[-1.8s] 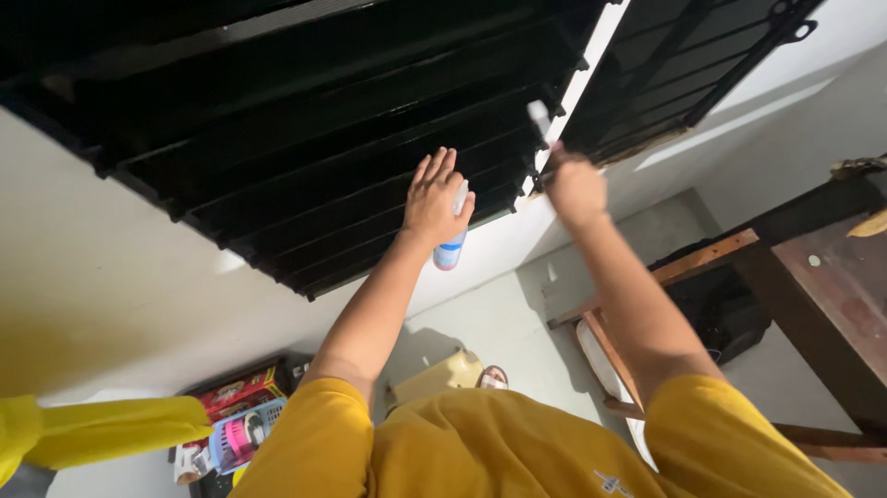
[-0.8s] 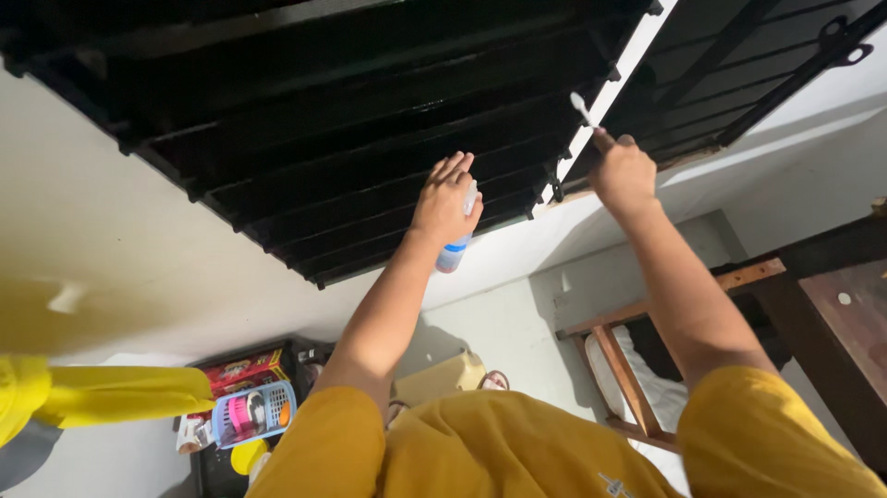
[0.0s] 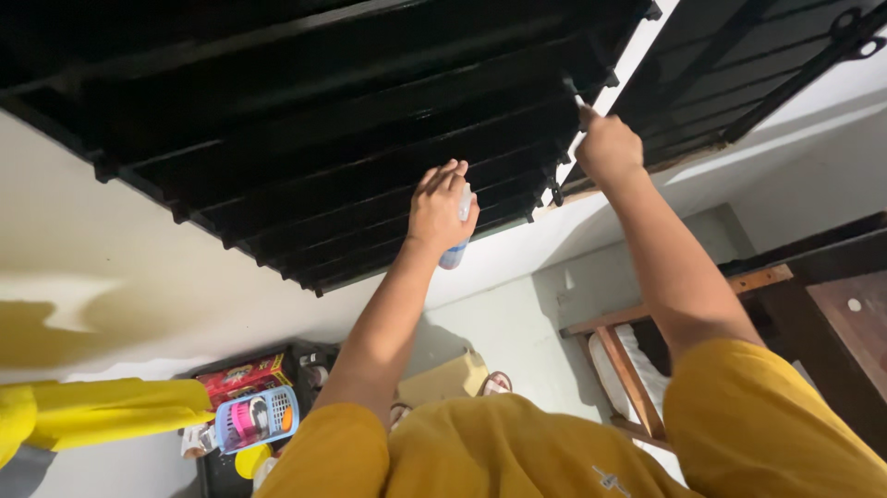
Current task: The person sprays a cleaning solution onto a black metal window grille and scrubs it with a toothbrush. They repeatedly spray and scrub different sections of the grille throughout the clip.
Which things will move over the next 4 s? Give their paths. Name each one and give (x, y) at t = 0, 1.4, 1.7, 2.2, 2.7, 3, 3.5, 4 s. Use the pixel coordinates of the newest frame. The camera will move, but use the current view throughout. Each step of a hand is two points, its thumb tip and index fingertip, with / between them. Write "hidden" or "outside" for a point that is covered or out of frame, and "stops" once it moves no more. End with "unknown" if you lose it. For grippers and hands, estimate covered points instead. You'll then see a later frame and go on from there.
clear spray bottle with blue label: (456, 241) (452, 239) (443, 242) (434, 242) (492, 238) (498, 234) stops
white and red toothbrush: (585, 108) (637, 106) (628, 104) (585, 126) (585, 144) (607, 141) (616, 149) (621, 161)
left hand: (471, 194)/(460, 162) (459, 195)/(448, 163) (448, 192)/(434, 162) (444, 186)/(426, 165) (517, 186)/(508, 162) (533, 187)/(528, 152) stops
right hand: (597, 144)/(585, 118) (651, 124)/(654, 135) (636, 117)/(646, 127) (593, 140)/(611, 151) (589, 149)/(602, 158) (612, 148)/(621, 154) (616, 154)/(620, 167) (626, 172)/(623, 191)

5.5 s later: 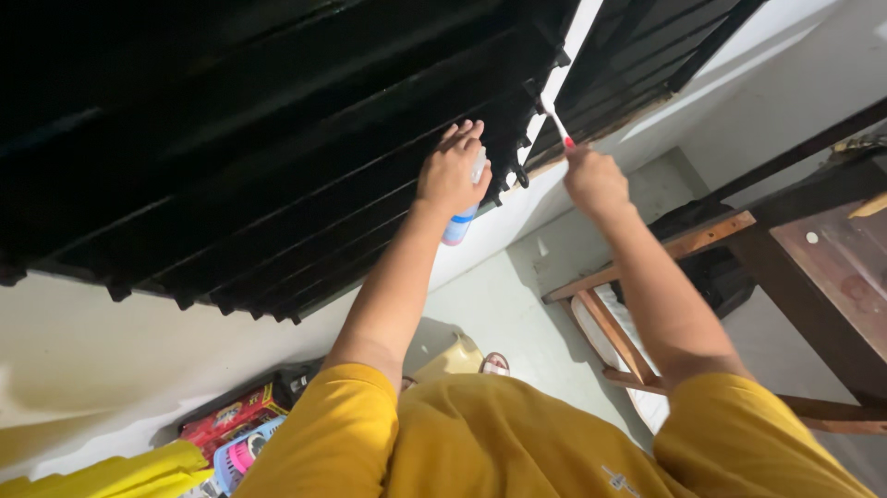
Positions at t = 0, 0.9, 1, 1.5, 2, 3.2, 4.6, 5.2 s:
clear spray bottle with blue label: (463, 214) (419, 237) (414, 245) (378, 267) (294, 306) (171, 356) (409, 252) (424, 250)
white and red toothbrush: (565, 138) (490, 134) (500, 122) (458, 114) (351, 159) (149, 242) (470, 181) (526, 147)
left hand: (486, 162)/(479, 132) (433, 182)/(422, 167) (423, 190)/(413, 179) (380, 214)/(368, 205) (283, 252)/(272, 248) (143, 305)/(120, 302) (426, 196)/(415, 181) (443, 195)/(432, 182)
right hand: (569, 161)/(565, 161) (507, 131)/(522, 141) (518, 143)/(527, 142) (450, 129)/(465, 151) (341, 179)/(369, 194) (193, 276)/(205, 266) (495, 203)/(510, 190) (537, 165)/(541, 161)

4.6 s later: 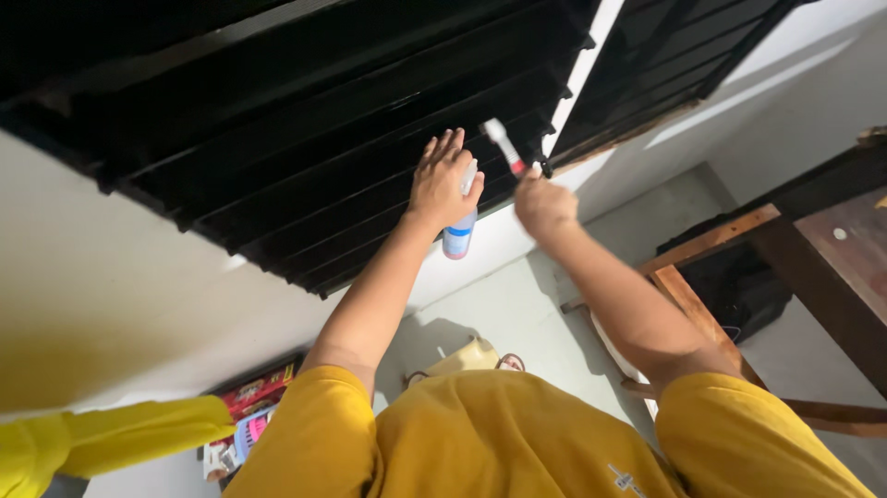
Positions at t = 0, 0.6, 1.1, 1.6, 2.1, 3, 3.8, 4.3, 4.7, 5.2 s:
clear spray bottle with blue label: (459, 225) (473, 225) (477, 224) (460, 230) (450, 236) (382, 252) (296, 289) (266, 301) (270, 293) (259, 292)
white and red toothbrush: (514, 162) (571, 128) (584, 106) (541, 92) (514, 94) (416, 172) (308, 208) (261, 208) (251, 207) (246, 200)
left hand: (477, 172)/(465, 158) (492, 172)/(481, 161) (490, 170)/(480, 154) (468, 177)/(455, 156) (454, 183)/(442, 172) (378, 197)/(364, 183) (283, 239)/(271, 237) (249, 244)/(228, 233) (253, 240)/(235, 230) (240, 234)/(217, 214)
right hand: (539, 183)/(553, 171) (582, 144)/(585, 142) (603, 144)/(587, 110) (558, 116)/(549, 92) (522, 122)/(518, 102) (450, 183)/(433, 161) (341, 220)/(323, 191) (271, 219)/(263, 214) (263, 227)/(251, 197) (263, 229)/(252, 204)

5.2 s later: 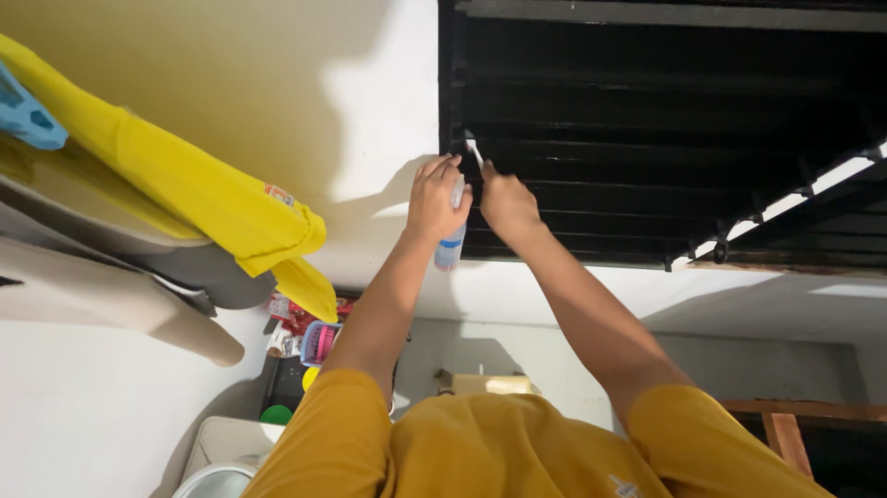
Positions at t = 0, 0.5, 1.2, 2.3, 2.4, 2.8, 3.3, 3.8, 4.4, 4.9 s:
clear spray bottle with blue label: (450, 238) (462, 240) (557, 246) (614, 261) (614, 262) (621, 262) (623, 260) (617, 257) (627, 257) (649, 257)
white and red toothbrush: (482, 163) (529, 179) (637, 197) (725, 220) (754, 219) (775, 214) (762, 200) (758, 202) (808, 188) (804, 187)
left hand: (466, 186)/(460, 163) (477, 188)/(469, 163) (592, 198)/(582, 184) (655, 219)/(646, 201) (656, 221)/(647, 203) (662, 221)/(653, 206) (663, 218)/(654, 200) (656, 220)/(651, 198) (674, 216)/(667, 193) (697, 221)/(690, 204)
right hand: (482, 192)/(483, 169) (541, 198)/(545, 191) (640, 217)/(635, 197) (727, 241)/(724, 212) (735, 240)/(735, 217) (762, 236)/(759, 220) (760, 225)/(758, 201) (766, 209)/(762, 189) (826, 228)/(809, 191) (836, 201)/(825, 184)

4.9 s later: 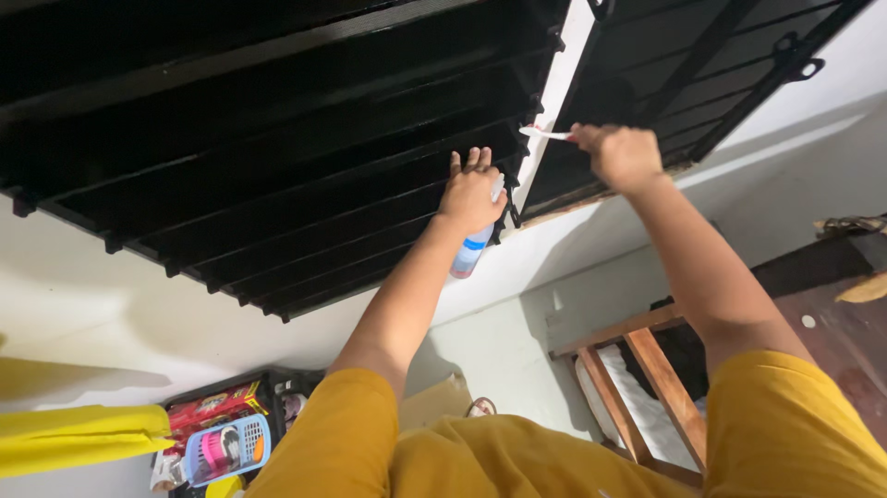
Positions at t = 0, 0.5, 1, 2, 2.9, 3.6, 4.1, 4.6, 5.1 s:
clear spray bottle with blue label: (475, 241) (475, 241) (474, 241) (532, 216) (514, 207) (553, 152) (542, 174) (546, 199) (554, 143)
white and red toothbrush: (567, 136) (574, 96) (608, 46) (599, 132) (546, 85) (456, 44) stops
left hand: (501, 192)/(491, 178) (501, 194)/(491, 181) (502, 195)/(493, 181) (561, 144)/(550, 150) (557, 87)/(561, 96) (503, 27)/(493, 25) (489, 22)/(476, 21) (496, 23)/(481, 24) (496, 23)/(482, 24)
right hand: (595, 140)/(581, 127) (576, 102)/(598, 111) (629, 59)/(649, 58) (603, 148)/(597, 158) (522, 162)/(544, 126) (553, 67)/(553, 67) (532, 103)/(538, 99) (531, 136)/(537, 127) (549, 58)/(554, 50)

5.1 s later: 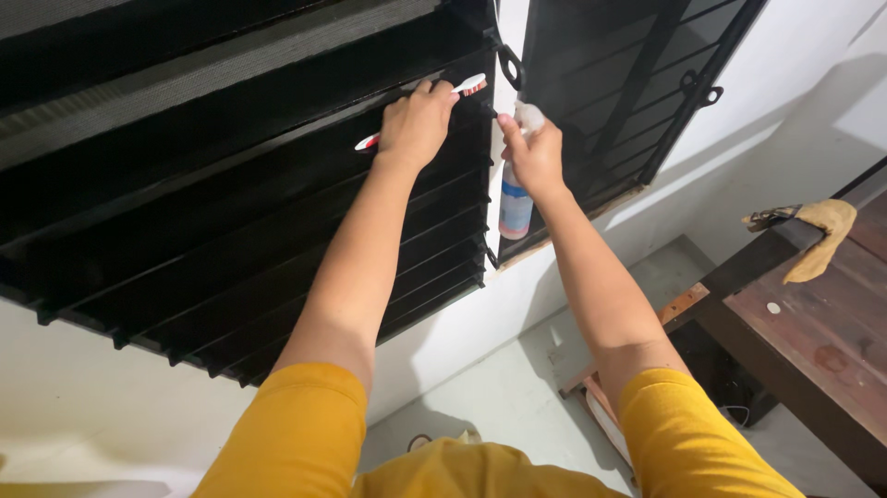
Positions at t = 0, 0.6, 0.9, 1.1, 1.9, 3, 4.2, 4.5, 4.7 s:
clear spray bottle with blue label: (517, 185) (520, 229) (522, 245) (523, 249) (514, 255) (463, 256) (451, 254) stops
white and red toothbrush: (420, 113) (418, 115) (420, 114) (424, 116) (542, 175) (506, 137) (509, 142) (507, 194) (507, 175)
left hand: (452, 93)/(441, 95) (451, 94)/(440, 96) (451, 94)/(439, 95) (465, 101)/(452, 99) (510, 193)/(508, 180) (480, 207)/(477, 202) (462, 210)/(461, 205) stops
right hand: (501, 116)/(504, 110) (493, 174)/(503, 169) (492, 192)/(503, 187) (500, 198)/(507, 188) (516, 198)/(542, 180) (508, 137)/(518, 151) (515, 166)/(526, 180) (506, 189)/(522, 203) (507, 187)/(522, 201)

